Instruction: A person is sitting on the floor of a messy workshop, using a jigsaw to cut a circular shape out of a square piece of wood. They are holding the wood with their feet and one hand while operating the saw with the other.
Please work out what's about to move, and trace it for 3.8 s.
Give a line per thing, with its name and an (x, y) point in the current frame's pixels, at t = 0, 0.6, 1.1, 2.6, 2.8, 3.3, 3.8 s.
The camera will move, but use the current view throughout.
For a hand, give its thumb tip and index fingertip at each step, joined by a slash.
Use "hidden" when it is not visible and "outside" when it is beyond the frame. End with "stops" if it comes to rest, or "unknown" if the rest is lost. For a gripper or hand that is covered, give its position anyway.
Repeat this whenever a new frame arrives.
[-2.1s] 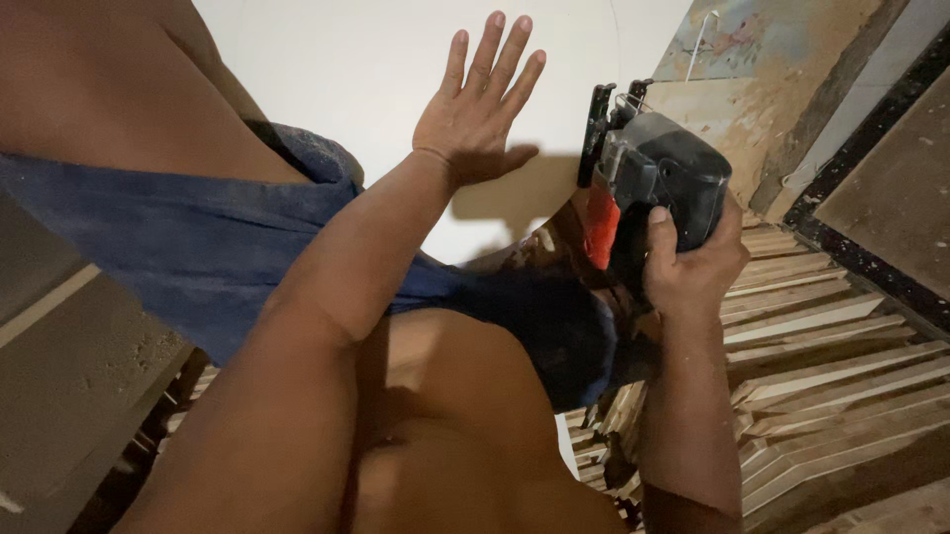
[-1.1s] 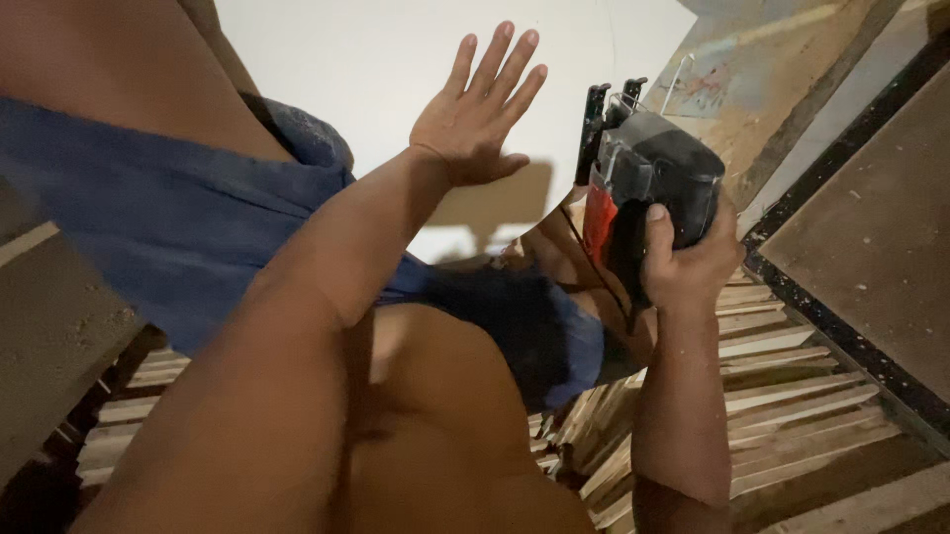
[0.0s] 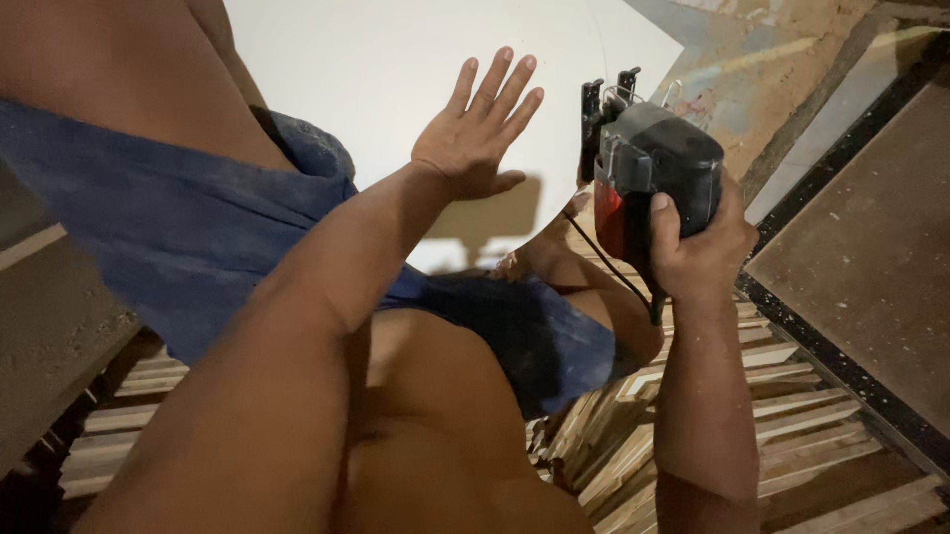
black and red jigsaw: (650, 175) (652, 159) (655, 145) (659, 93) (658, 90) (662, 75) (661, 58)
right hand: (664, 198)/(710, 166) (670, 180)/(715, 143) (674, 167)/(716, 128) (680, 123)/(725, 68) (682, 117)/(726, 61) (683, 103)/(729, 40) (684, 88)/(725, 18)

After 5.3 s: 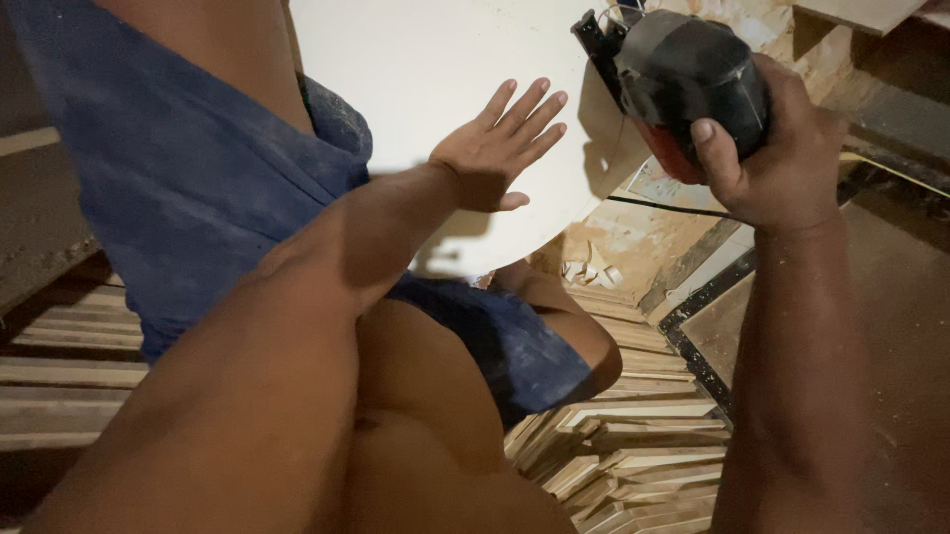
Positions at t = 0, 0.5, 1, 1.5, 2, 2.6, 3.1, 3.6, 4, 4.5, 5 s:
black and red jigsaw: (680, 89) (677, 69) (672, 64) (658, 66) (634, 88) (700, 314) (648, 340) (576, 330) (557, 307) (561, 302) (561, 299)
white wooden board with a marked circle: (453, 104) (450, 104) (451, 108) (458, 100) (461, 130) (489, 146) (476, 139) (461, 131) (448, 124) stops
left hand: (521, 204)/(564, 125) (520, 202)/(563, 125) (521, 204)/(564, 127) (527, 204)/(564, 126) outside outside unknown
right hand: (706, 123)/(749, 63) (703, 107)/(742, 42) (700, 101)/(739, 31) (681, 92)/(724, 30) (648, 87)/(695, 76) (706, 336)/(746, 322) (646, 364)/(681, 358) (579, 345)/(600, 328) (554, 332)/(595, 326) (564, 329)/(606, 330) (563, 328)/(606, 327)

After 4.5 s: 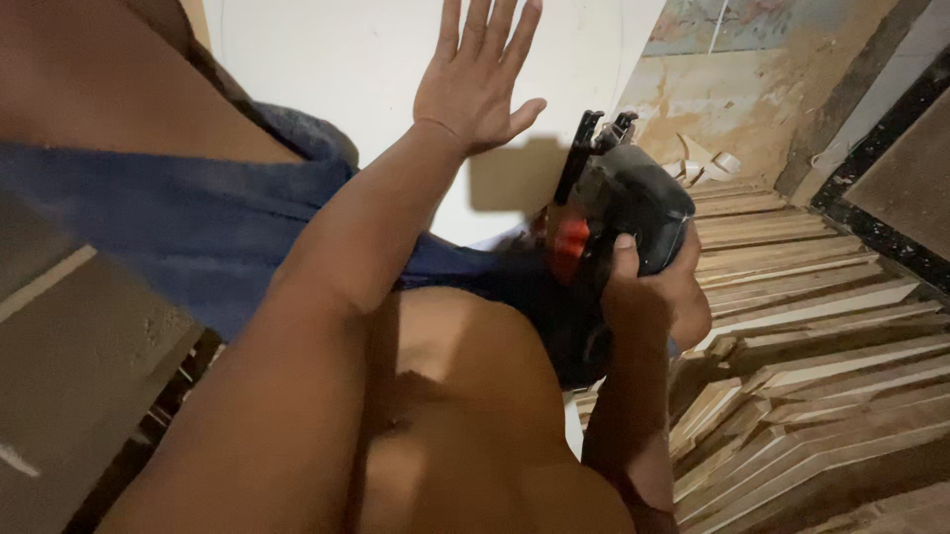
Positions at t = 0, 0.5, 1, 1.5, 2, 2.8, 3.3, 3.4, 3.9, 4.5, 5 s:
black and red jigsaw: (619, 211) (620, 208) (623, 205) (630, 192) (632, 185) (641, 166) (645, 157) (648, 156) (654, 148) (662, 127) (668, 115)
white wooden board with a marked circle: (416, 71) (418, 71) (415, 74) (411, 66) (417, 45) (415, 48) (414, 47) (414, 49) (418, 47) (410, 46) (409, 41)
right hand: (628, 240)/(688, 225) (628, 239)/(687, 222) (631, 236)/(690, 218) (636, 225)/(695, 210) (639, 219)/(699, 201) (648, 208)/(712, 187) (654, 197)/(717, 177) (656, 195)/(720, 174) (665, 182)/(722, 151) (675, 165)/(738, 131) (682, 152)/(746, 117)

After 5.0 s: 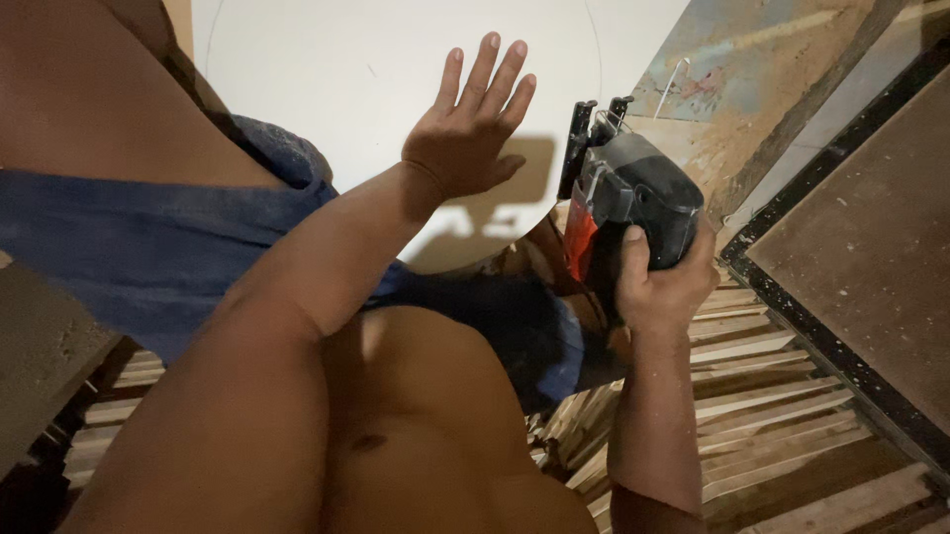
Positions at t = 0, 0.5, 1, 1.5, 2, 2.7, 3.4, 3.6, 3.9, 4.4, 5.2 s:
black and red jigsaw: (629, 196) (634, 185) (640, 171) (645, 159) (647, 150) (652, 132) (652, 117) (653, 111) (651, 103) (649, 85) (650, 59)
right hand: (638, 231)/(691, 209) (646, 220)/(697, 193) (653, 209)/(706, 175) (655, 200)/(712, 163) (664, 188)/(719, 150) (664, 173)/(723, 130) (667, 156)/(726, 105) (668, 150)/(724, 98) (668, 141)/(725, 88) (668, 125)/(730, 65) (671, 101)/(729, 30)

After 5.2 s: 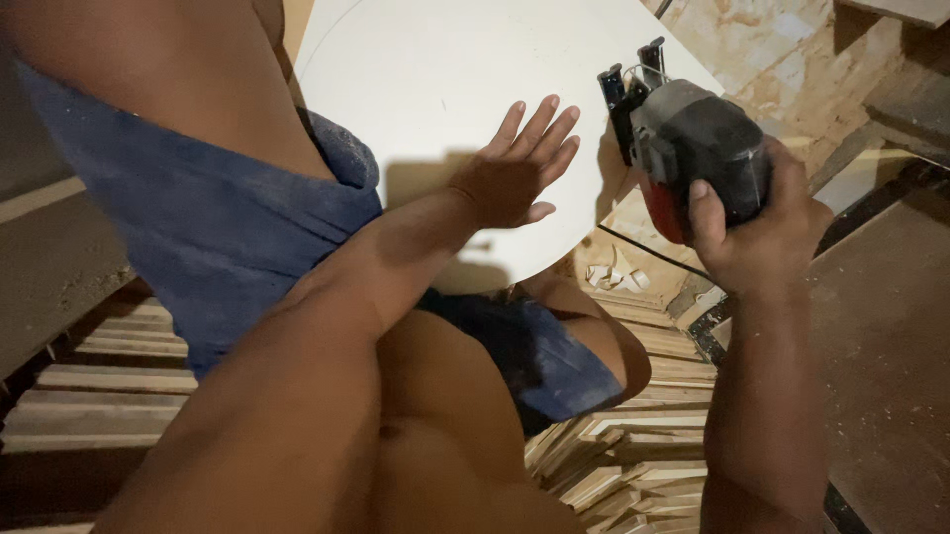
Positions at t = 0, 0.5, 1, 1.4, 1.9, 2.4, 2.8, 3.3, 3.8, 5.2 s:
black and red jigsaw: (690, 148) (687, 139) (688, 124) (689, 114) (688, 101) (690, 93) (689, 88) (683, 77) (674, 69) (647, 43)
left hand: (544, 211)/(575, 141) (543, 210)/(574, 140) (544, 210)/(575, 141) (546, 209)/(576, 139) (548, 210)/(577, 140) (546, 209)/(577, 139) (546, 209)/(576, 139) (547, 210)/(576, 138) (547, 212)/(576, 143) (531, 193)/(528, 188)
right hand: (702, 186)/(757, 141) (699, 175)/(753, 125) (701, 161)/(757, 107) (703, 150)/(759, 93) (711, 141)/(756, 84) (714, 127)/(749, 67) (708, 120)/(748, 59) (705, 111)/(740, 46) (690, 107)/(719, 52) (591, 66)/(662, 24)

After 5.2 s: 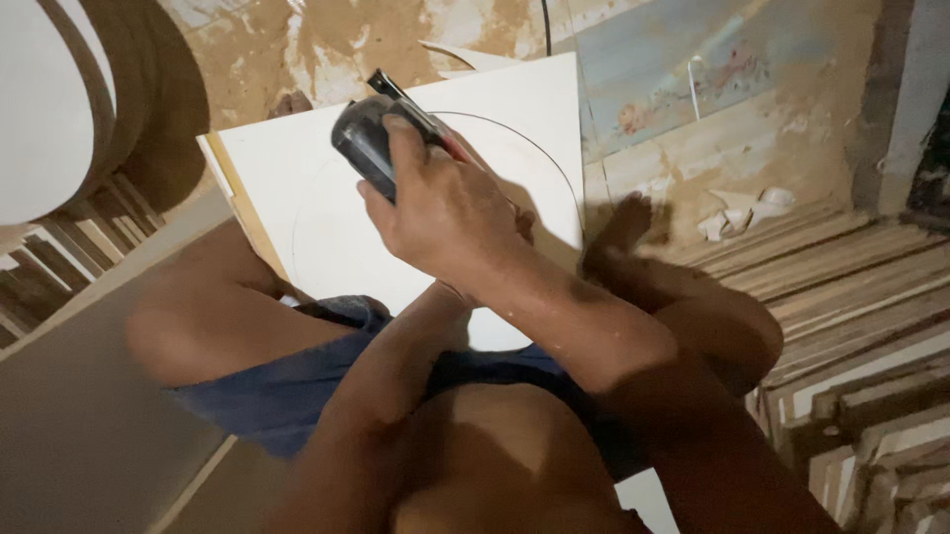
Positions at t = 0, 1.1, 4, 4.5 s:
black and red jigsaw: (393, 141) (364, 104) (594, 291) (595, 286)
left hand: (523, 230)/(518, 228) (471, 233)/(456, 233) unknown
right hand: (365, 189)/(395, 120) (337, 152)/(366, 89) (606, 331)/(652, 292) (612, 317)/(644, 283)

